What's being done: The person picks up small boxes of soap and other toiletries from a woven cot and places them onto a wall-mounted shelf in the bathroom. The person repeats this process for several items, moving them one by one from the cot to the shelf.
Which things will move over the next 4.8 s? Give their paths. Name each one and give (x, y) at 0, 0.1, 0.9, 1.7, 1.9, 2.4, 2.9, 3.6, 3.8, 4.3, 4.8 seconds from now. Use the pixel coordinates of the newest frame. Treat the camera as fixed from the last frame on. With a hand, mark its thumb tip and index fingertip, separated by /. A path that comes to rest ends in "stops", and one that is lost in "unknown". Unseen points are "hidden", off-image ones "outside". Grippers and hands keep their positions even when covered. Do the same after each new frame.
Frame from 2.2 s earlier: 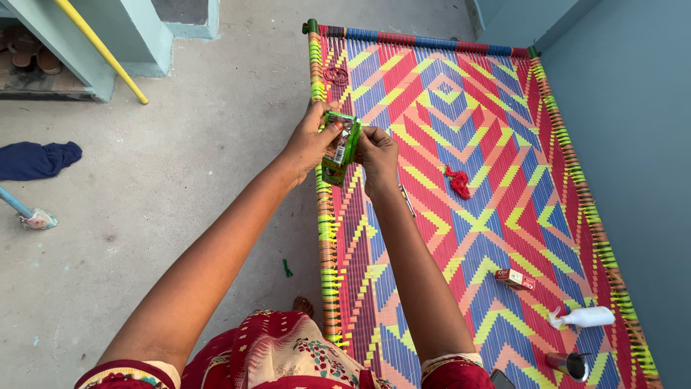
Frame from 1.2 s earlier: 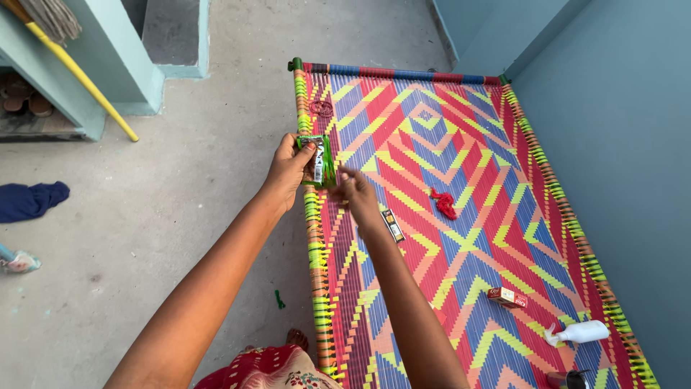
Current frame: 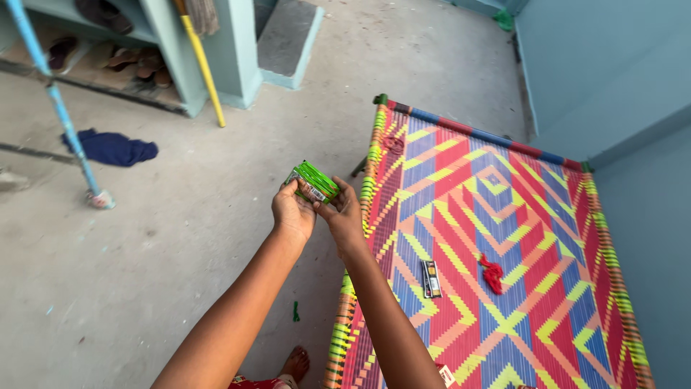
green sachet strip: (313, 183) (293, 185) outside outside outside outside hidden hidden hidden hidden hidden
left hand: (292, 180)/(296, 174) (271, 182)/(276, 174) outside outside outside outside unknown
right hand: (314, 205)/(333, 178) (299, 205)/(311, 178) outside outside outside outside unknown

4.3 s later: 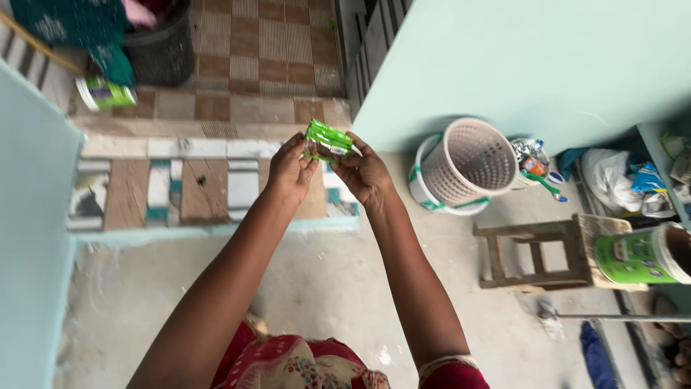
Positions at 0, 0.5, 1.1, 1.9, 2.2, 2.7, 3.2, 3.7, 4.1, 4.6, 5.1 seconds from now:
green sachet strip: (328, 142) (290, 65) outside outside outside outside outside outside outside outside outside
left hand: (302, 143)/(303, 135) (270, 70)/(273, 62) outside outside outside outside outside outside outside outside outside
right hand: (344, 161)/(347, 137) (304, 77)/(307, 58) outside outside outside outside outside outside outside outside outside

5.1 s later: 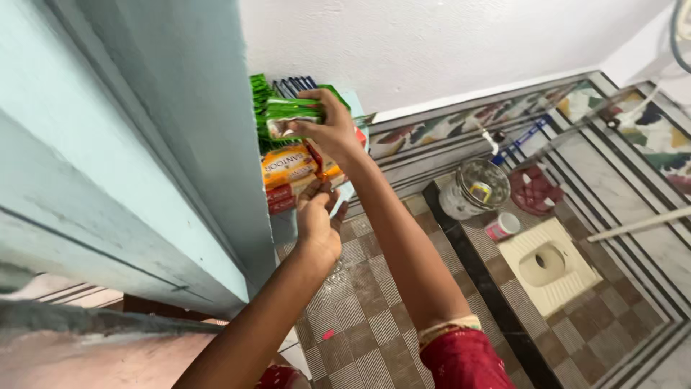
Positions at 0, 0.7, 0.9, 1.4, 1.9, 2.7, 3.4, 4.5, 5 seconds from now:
green sachet strip: (294, 115) (270, 127) (267, 132) (267, 132) hidden hidden hidden hidden hidden
left hand: (328, 193)/(321, 181) (319, 182)/(315, 175) (319, 176)/(314, 170) (326, 194)/(318, 180) (329, 273)/(326, 250) outside outside outside outside
right hand: (290, 127)/(299, 98) (280, 133)/(271, 112) (285, 127)/(281, 99) (356, 194)/(356, 167) (351, 290)/(356, 251) outside outside outside outside

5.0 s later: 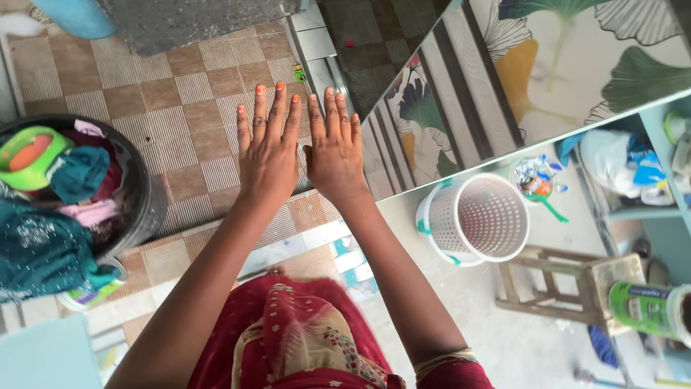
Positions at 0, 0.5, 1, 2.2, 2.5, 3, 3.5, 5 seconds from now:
left hand: (288, 142)/(294, 97) (311, 193)/(316, 151) (324, 264)/(322, 235) outside outside outside outside outside
right hand: (308, 146)/(315, 95) (337, 205)/(340, 160) (335, 266)/(338, 232) outside outside outside outside outside

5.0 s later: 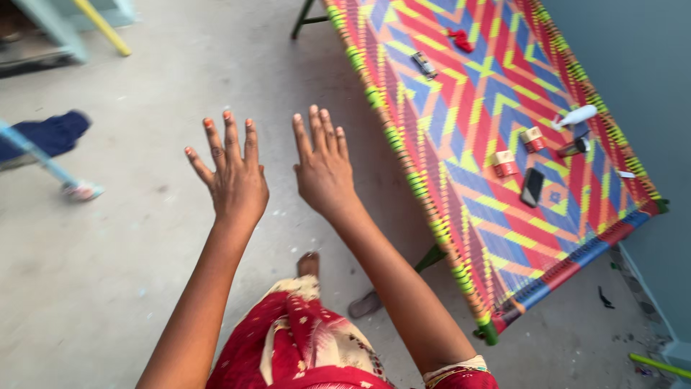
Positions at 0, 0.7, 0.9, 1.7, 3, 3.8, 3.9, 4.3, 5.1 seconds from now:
red and cream soap box: (504, 164) (504, 164) (504, 164) hidden (442, 54) (368, 67) (351, 74) (276, 129) (132, 297)
left hand: (259, 167)/(248, 123) (391, 86)/(404, 50) (427, 73)/(434, 38) (465, 60)/(476, 37) (446, 41)/(442, 40) (367, 65)/(359, 66) (349, 76)/(341, 76) (268, 143)/(256, 145) (116, 353)/(109, 343)
right hand: (300, 165)/(299, 116) (427, 74)/(442, 32) (456, 58)/(471, 20) (492, 145)/(507, 130) (466, 49)/(482, 20) (409, 56)/(398, 57) (393, 62)/(382, 62) (315, 111)/(308, 114) (162, 277)/(158, 274)

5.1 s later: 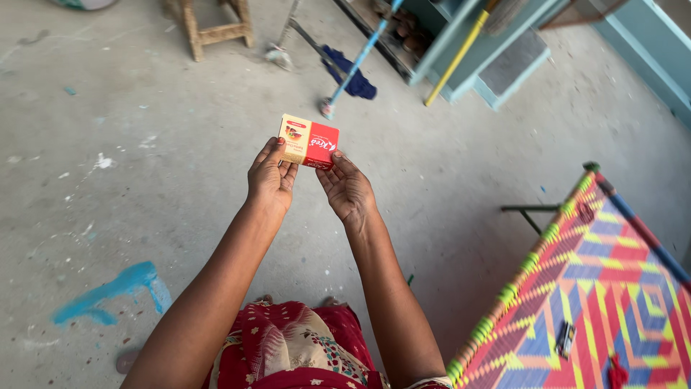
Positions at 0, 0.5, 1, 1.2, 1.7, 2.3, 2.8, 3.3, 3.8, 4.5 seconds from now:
red and cream soap box: (308, 143) (254, 98) (199, 85) (152, 81) outside outside outside outside outside outside
left hand: (280, 141)/(278, 138) (224, 104)/(222, 102) (169, 96)/(169, 95) (121, 97)/(123, 96) outside outside outside outside outside outside
right hand: (336, 153)/(333, 151) (286, 102)/(280, 101) (227, 85)/(224, 83) (183, 77)/(181, 75) (3, 49)/(5, 47) outside outside outside outside outside

